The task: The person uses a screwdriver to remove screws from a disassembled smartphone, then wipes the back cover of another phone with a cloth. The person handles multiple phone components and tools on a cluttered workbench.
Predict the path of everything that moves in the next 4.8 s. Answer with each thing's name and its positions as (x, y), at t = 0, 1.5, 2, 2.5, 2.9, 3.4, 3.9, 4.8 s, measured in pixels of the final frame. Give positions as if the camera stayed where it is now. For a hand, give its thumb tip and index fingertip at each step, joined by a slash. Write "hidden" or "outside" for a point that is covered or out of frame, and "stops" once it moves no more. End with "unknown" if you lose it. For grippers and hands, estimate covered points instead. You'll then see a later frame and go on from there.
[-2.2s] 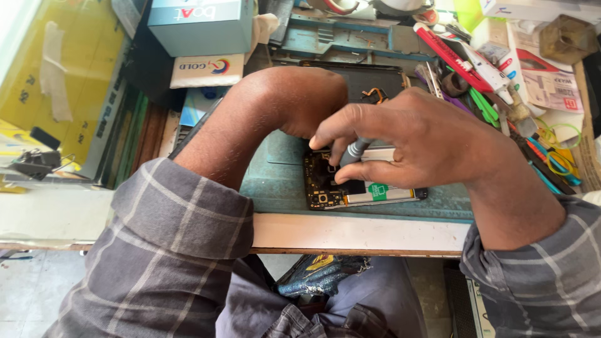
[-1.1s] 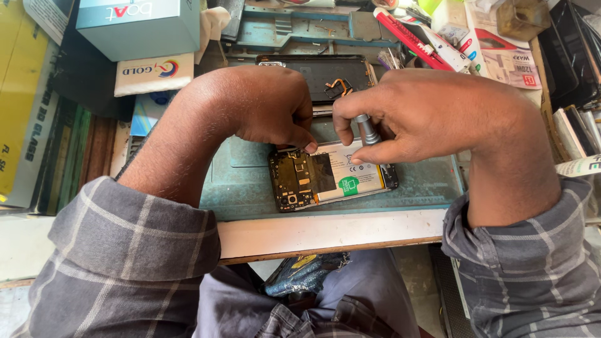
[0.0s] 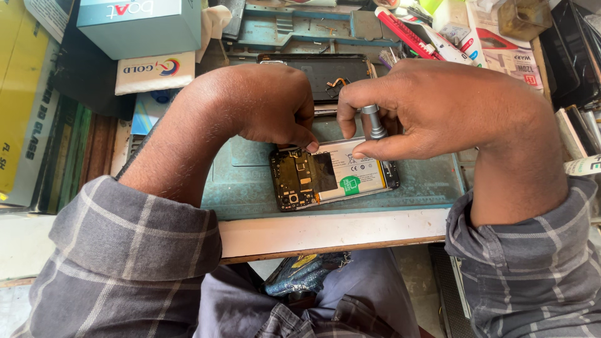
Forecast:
grey precision screwdriver: (374, 124) (368, 102) (384, 64) (394, 45) (424, 14) (428, 12) (425, 12) (395, 18)
left hand: (310, 151)/(292, 138) (306, 143)/(301, 129) (331, 144)/(338, 122) (338, 118)/(336, 105) (342, 67)/(342, 56) (345, 57)/(350, 61) (348, 56)/(351, 66) (336, 45)/(325, 63)
right hand: (356, 160)/(347, 130) (345, 135)/(343, 96) (350, 86)/(363, 38) (356, 57)/(379, 31) (404, 12)/outside (416, 17)/outside (396, 28)/outside (373, 34)/outside

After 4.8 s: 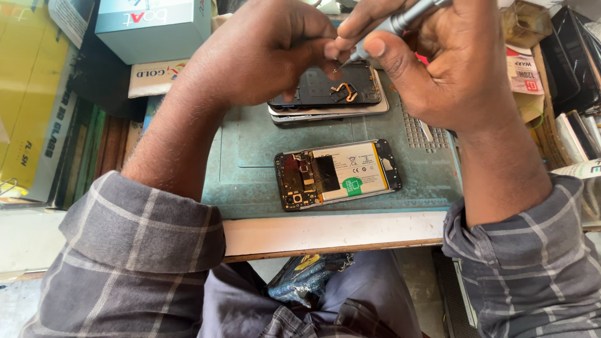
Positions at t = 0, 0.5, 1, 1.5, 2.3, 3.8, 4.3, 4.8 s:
grey precision screwdriver: (394, 25) (360, 62) (332, 122) (306, 149) (285, 166) (285, 153) (282, 158) (285, 154)
left hand: (339, 51)/(329, 68) (295, 147)/(292, 135) (306, 136)/(293, 142) (288, 151)/(299, 144) (285, 148)/(291, 147) (278, 146)/(279, 142) (275, 147)/(289, 136) (277, 145)/(282, 135)
right hand: (374, 40)/(387, 1) (334, 86)/(351, 10) (317, 147)/(312, 88) (284, 171)/(286, 127) (276, 192)/(270, 152) (280, 181)/(266, 141) (276, 178)/(251, 154) (278, 186)/(256, 147)

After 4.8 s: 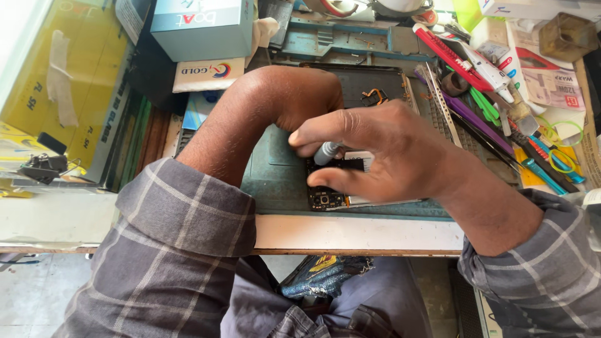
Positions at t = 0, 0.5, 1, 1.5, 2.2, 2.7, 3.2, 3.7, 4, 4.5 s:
grey precision screwdriver: (326, 153) (323, 154) (324, 156) (328, 154) (326, 156) (328, 156) (323, 160) (328, 158) (331, 158) (358, 134)
left hand: (310, 146)/(315, 137) (304, 153)/(322, 139) (320, 141)/(327, 135) (313, 152)/(326, 139) (307, 148)/(322, 136) (312, 155)/(325, 140) (321, 146)/(331, 138) (308, 153)/(319, 147) (311, 154)/(321, 149) (330, 148)/(334, 140)
right hand: (316, 183)/(301, 145) (314, 177)/(296, 143) (315, 177)/(305, 127) (316, 179)/(302, 142) (321, 186)/(307, 142) (313, 180)/(299, 146) (319, 181)/(303, 154) (313, 178)/(308, 153) (313, 182)/(311, 151) (331, 163)/(326, 110)

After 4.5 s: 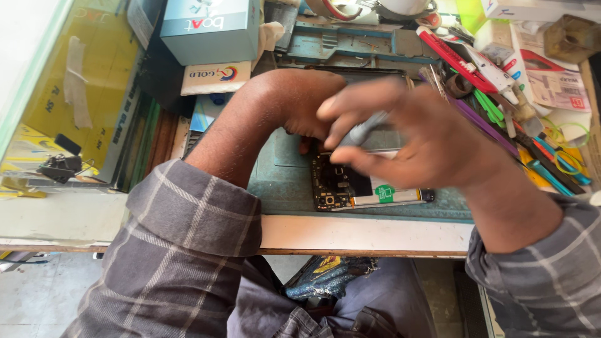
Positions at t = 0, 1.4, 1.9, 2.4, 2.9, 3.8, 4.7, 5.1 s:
grey precision screwdriver: (362, 131) (398, 139) (400, 118) (420, 62) (432, 49) (465, 20) (452, 17) (450, 26)
left hand: (333, 148)/(337, 140) (338, 121)/(339, 108) (346, 129)/(352, 118) (372, 136)/(381, 124) (377, 123)/(381, 117) (383, 69)/(381, 76) (378, 61)/(378, 69) (382, 74)/(380, 81)
right hand: (335, 161)/(330, 109) (392, 175)/(375, 142) (388, 158)/(375, 121) (391, 80)/(406, 17) (407, 63)/outside (449, 36)/outside (435, 38)/outside (431, 38)/outside

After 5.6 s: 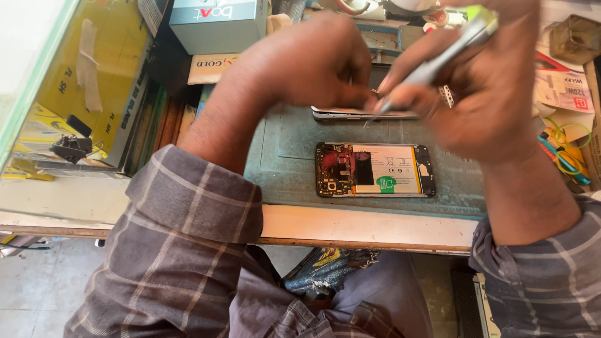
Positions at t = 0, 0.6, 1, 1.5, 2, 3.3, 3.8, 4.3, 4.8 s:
grey precision screwdriver: (432, 68) (366, 146) (347, 164) (337, 176) (345, 173) (418, 75) (400, 86) (427, 48) (426, 47)
small orange flex cable: (385, 94) (385, 94) (385, 94) (385, 94) (385, 94) (385, 94) (387, 85) (390, 73) (370, 66)
left hand: (368, 107)/(350, 93) (320, 130)/(336, 118) (327, 124)/(328, 117) (335, 132)/(326, 117) (334, 120)/(330, 112) (342, 73)/(337, 61) (346, 70)/(339, 60) (375, 68)/(370, 64) (367, 58)/(361, 51)
right hand: (406, 95)/outside (344, 179)/(341, 136) (331, 195)/(327, 158) (343, 195)/(315, 170) (337, 210)/(324, 167) (395, 85)/(396, 73) (388, 94)/(391, 86) (391, 53)/(391, 54) (389, 57)/(389, 59)

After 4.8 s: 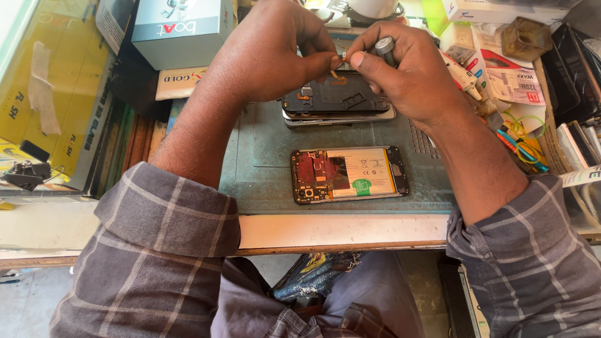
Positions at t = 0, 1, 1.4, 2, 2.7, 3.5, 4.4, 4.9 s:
grey precision screwdriver: (385, 49) (368, 82) (349, 116) (330, 134) (327, 126) (331, 129) (361, 88) (377, 83)
small orange flex cable: (337, 69) (325, 118) (320, 155) (315, 167) stops
left hand: (331, 61)/(325, 55) (315, 103)/(311, 105) (304, 98)/(298, 104) (285, 118)/(279, 125) (295, 158)/(277, 143) (299, 161)/(282, 151) (313, 158)/(282, 148) (307, 135)/(280, 131)
right hand: (352, 60)/(352, 61) (338, 107)/(341, 102) (333, 145)/(331, 142) (319, 158)/(319, 150) (310, 156)/(298, 142) (317, 153)/(307, 142) (341, 105)/(341, 97) (361, 95)/(359, 83)

